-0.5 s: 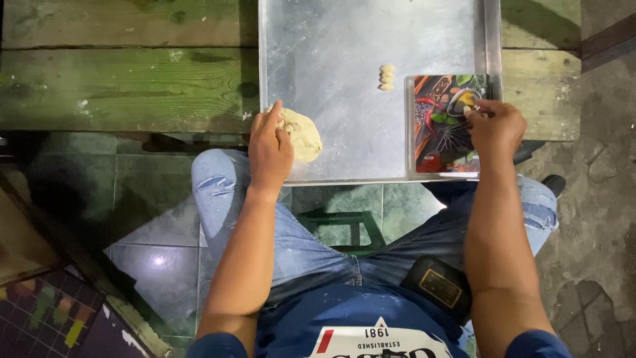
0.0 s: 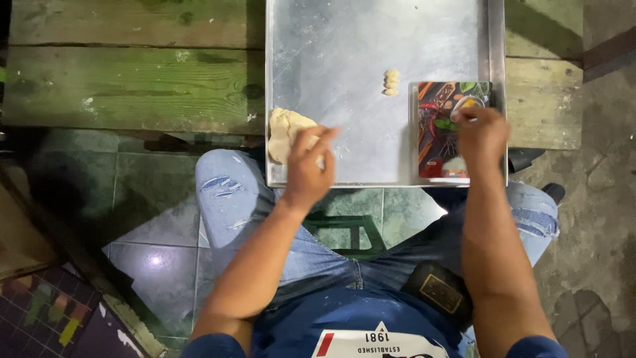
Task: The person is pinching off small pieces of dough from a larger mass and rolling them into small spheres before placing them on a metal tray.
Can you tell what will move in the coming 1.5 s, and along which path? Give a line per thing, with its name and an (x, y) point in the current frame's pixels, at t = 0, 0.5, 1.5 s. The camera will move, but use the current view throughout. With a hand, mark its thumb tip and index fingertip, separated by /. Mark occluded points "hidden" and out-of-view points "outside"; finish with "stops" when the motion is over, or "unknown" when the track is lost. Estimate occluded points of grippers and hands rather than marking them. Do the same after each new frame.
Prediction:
left hand: (326, 146)/(338, 127) (325, 134)/(350, 126) (309, 127)/(372, 115)
right hand: (455, 120)/(457, 117) (336, 173)/(332, 166) (329, 216)/(327, 129)

